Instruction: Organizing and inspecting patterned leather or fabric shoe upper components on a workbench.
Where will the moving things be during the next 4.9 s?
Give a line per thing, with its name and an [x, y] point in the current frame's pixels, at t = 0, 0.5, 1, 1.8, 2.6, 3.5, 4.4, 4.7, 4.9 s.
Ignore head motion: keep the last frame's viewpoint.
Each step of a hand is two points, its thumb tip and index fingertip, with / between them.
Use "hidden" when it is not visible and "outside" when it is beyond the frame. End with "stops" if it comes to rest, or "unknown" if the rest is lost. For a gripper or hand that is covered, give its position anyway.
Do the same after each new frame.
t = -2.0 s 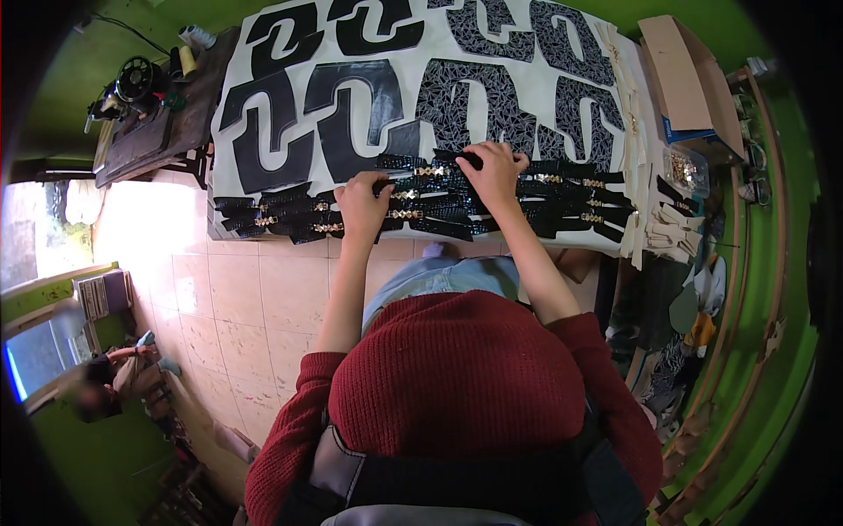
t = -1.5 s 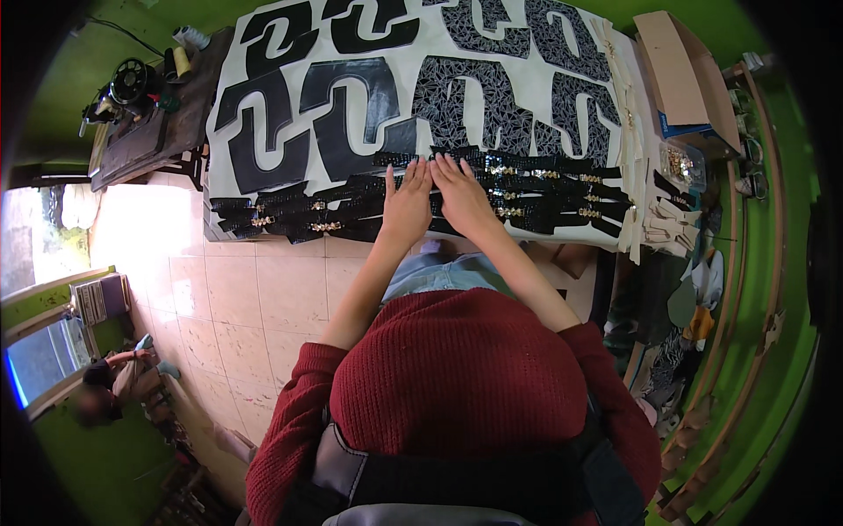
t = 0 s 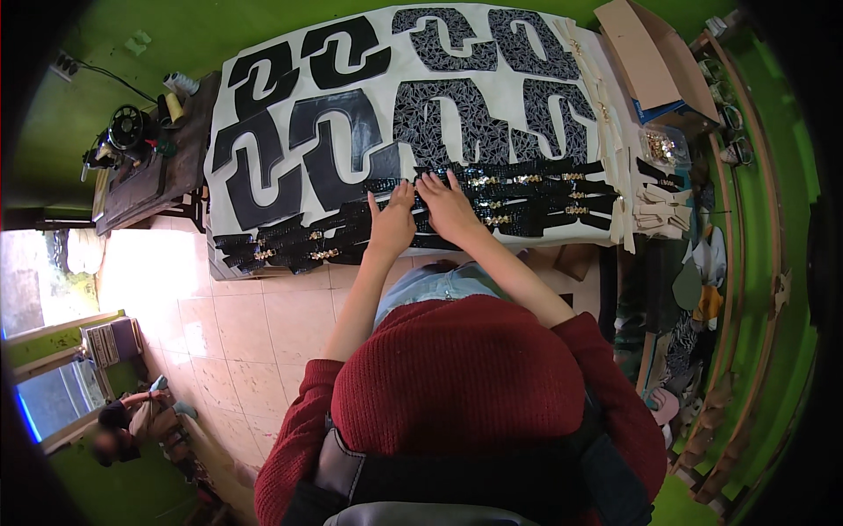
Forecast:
black glossy strap with gold ornament: [415, 185] [414, 185] [435, 184] stops
black glossy strap with gold ornament: [660, 176] [660, 176] [660, 176] [660, 176] [656, 183] [656, 179] [564, 182] [473, 181] [404, 191]
left hand: [404, 212]/[410, 183] [402, 203]/[406, 183] [507, 198]/[520, 164] [644, 219]/[653, 195] [640, 230]/[646, 198] [646, 209]/[636, 163] [558, 181]/[552, 176] [459, 174]/[440, 177] [383, 188]/[366, 195]
right hand: [436, 208]/[420, 181] [440, 193]/[424, 173] [524, 196]/[519, 169] [659, 197]/[656, 185] [654, 190]/[657, 176] [658, 192]/[666, 183] [569, 194]/[574, 176] [508, 189]/[505, 178] [454, 185]/[449, 175]

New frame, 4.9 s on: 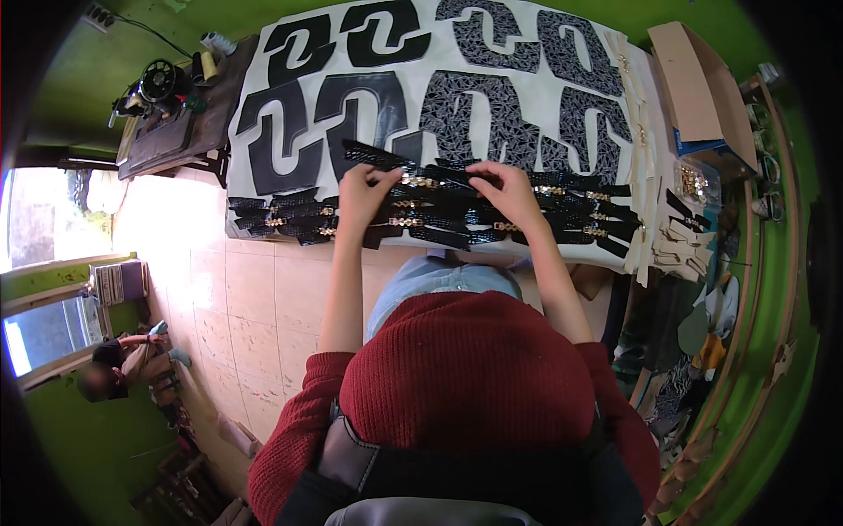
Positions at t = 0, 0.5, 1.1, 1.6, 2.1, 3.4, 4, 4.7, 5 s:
black glossy strap with gold ornament: [420, 180] [384, 184] [388, 184] [388, 184] [382, 183] [372, 192] [376, 190] stops
left hand: [400, 174]/[382, 178] [361, 186]/[311, 163] [374, 194]/[370, 172] [374, 201]/[371, 184] [360, 201]/[364, 188] [353, 210]/[352, 185] [368, 198]/[364, 176] [367, 203]/[363, 178] [368, 191]/[362, 174]
right hand: [472, 182]/[470, 171] [428, 170]/[427, 161] [412, 202]/[401, 182] [414, 211]/[399, 192] [406, 203]/[397, 195] [400, 219]/[391, 206] [387, 212]/[379, 189] [388, 207]/[380, 189] [393, 207]/[385, 189]

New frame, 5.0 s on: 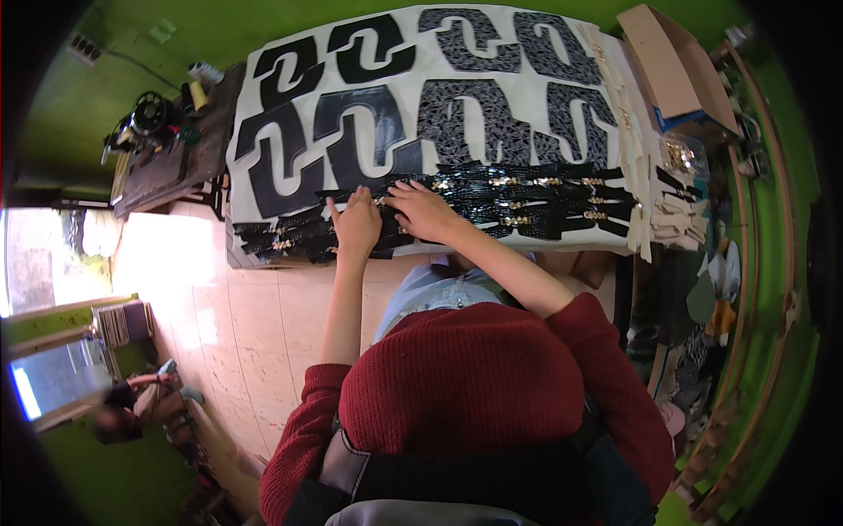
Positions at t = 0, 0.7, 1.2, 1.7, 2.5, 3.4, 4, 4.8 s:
black glossy strap with gold ornament: [379, 199] [398, 191] stops
black glossy strap with gold ornament: [677, 188] [677, 188] [677, 188] [671, 190] [699, 192] [678, 174] [658, 180] [646, 176]
left hand: [373, 204]/[365, 188] [554, 205]/[566, 173] [641, 236]/[659, 211] [652, 239]/[668, 220] [658, 241]/[670, 221] [675, 173]/[671, 177] [647, 163]/[647, 167] [636, 158]/[635, 159]
right hand: [399, 216]/[389, 200] [563, 205]/[567, 177] [670, 206]/[667, 196] [674, 196]/[672, 183] [695, 193]/[699, 188] [677, 177]/[673, 173] [659, 172]/[654, 170] [654, 172]/[645, 173]

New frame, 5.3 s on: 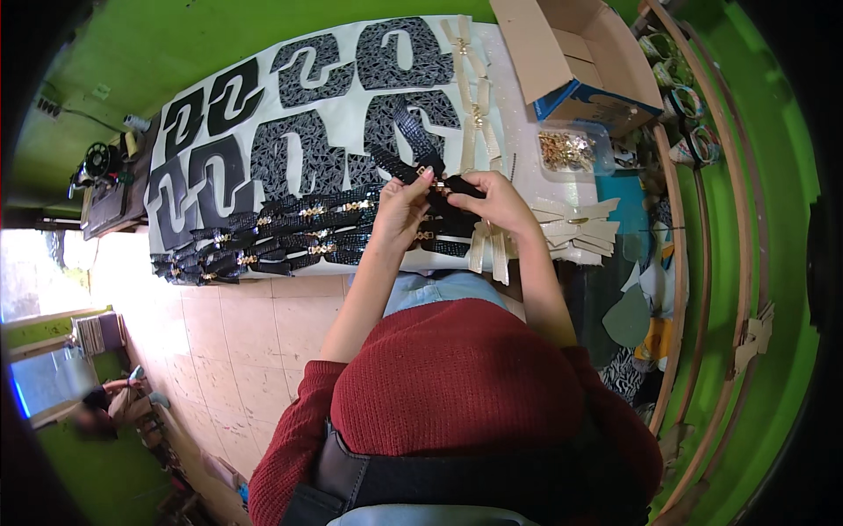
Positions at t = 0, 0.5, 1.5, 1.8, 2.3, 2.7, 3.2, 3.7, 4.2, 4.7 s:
black glossy strap with gold ornament: [433, 181] [374, 190] [209, 237] [202, 237] [211, 239] [216, 236] [215, 238] [209, 235] [222, 236] [222, 236]
left hand: [430, 172]/[427, 173] [335, 203]/[332, 191] [187, 250]/[193, 240] [184, 244]/[186, 239] [199, 248]/[193, 238] [216, 253]/[215, 236] [212, 253]/[214, 235] [204, 236]/[203, 226] [278, 244]/[277, 211] [452, 278]/[468, 241]
right hand: [451, 200]/[452, 194] [446, 176]/[441, 171] [229, 236]/[235, 225] [221, 238]/[232, 230] [234, 235]/[243, 217] [229, 257]/[219, 234] [228, 253]/[220, 233] [218, 247]/[216, 234] [279, 245]/[279, 214] [463, 279]/[475, 244]

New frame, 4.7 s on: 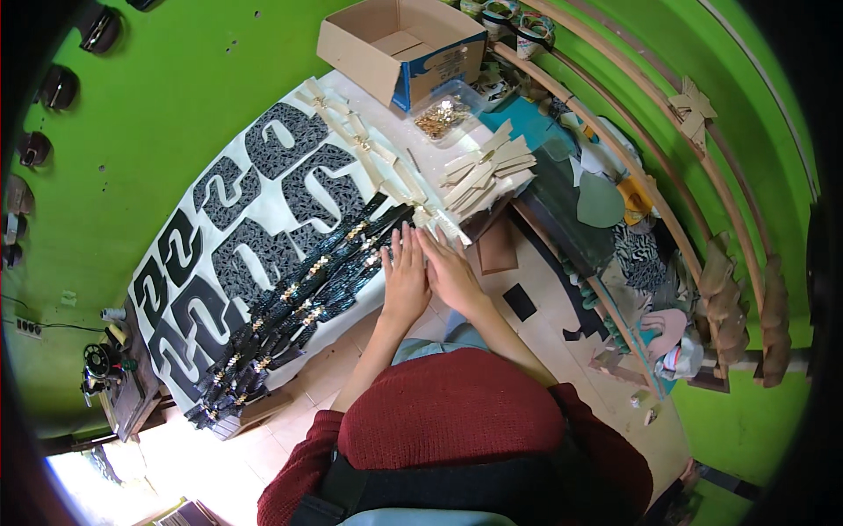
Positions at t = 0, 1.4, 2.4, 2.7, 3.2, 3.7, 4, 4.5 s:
beige strap with gold ornament: [487, 163] [478, 147] [461, 171] [423, 180] [399, 179] stops
left hand: [425, 268]/[415, 231] [466, 185]/[477, 164] [466, 178]/[462, 177] [427, 183]/[426, 183] [402, 191]/[388, 178] [385, 182]/[379, 177] [383, 187]/[366, 172] [389, 191]/[379, 175]
right hand: [433, 263]/[421, 229] [494, 156]/[492, 136] [474, 205]/[478, 193] [462, 199]/[460, 191] [411, 183]/[407, 180] [402, 179]/[400, 174] stops

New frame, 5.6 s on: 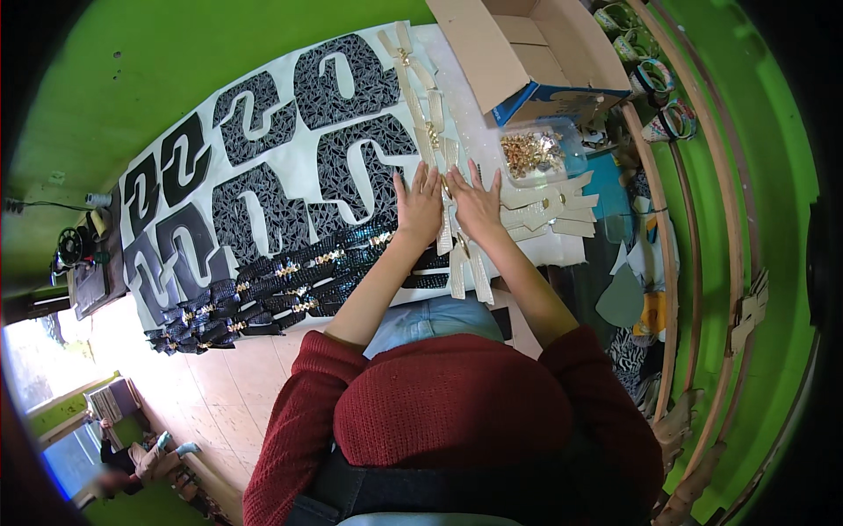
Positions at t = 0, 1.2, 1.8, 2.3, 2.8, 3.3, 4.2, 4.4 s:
right hand: [464, 197]/[452, 174] [457, 207]/[447, 179] [460, 191]/[456, 164] [459, 178]/[450, 151] [464, 173]/[453, 153] [470, 220]/[474, 206] [564, 212]/[568, 188] [564, 214]/[564, 189]

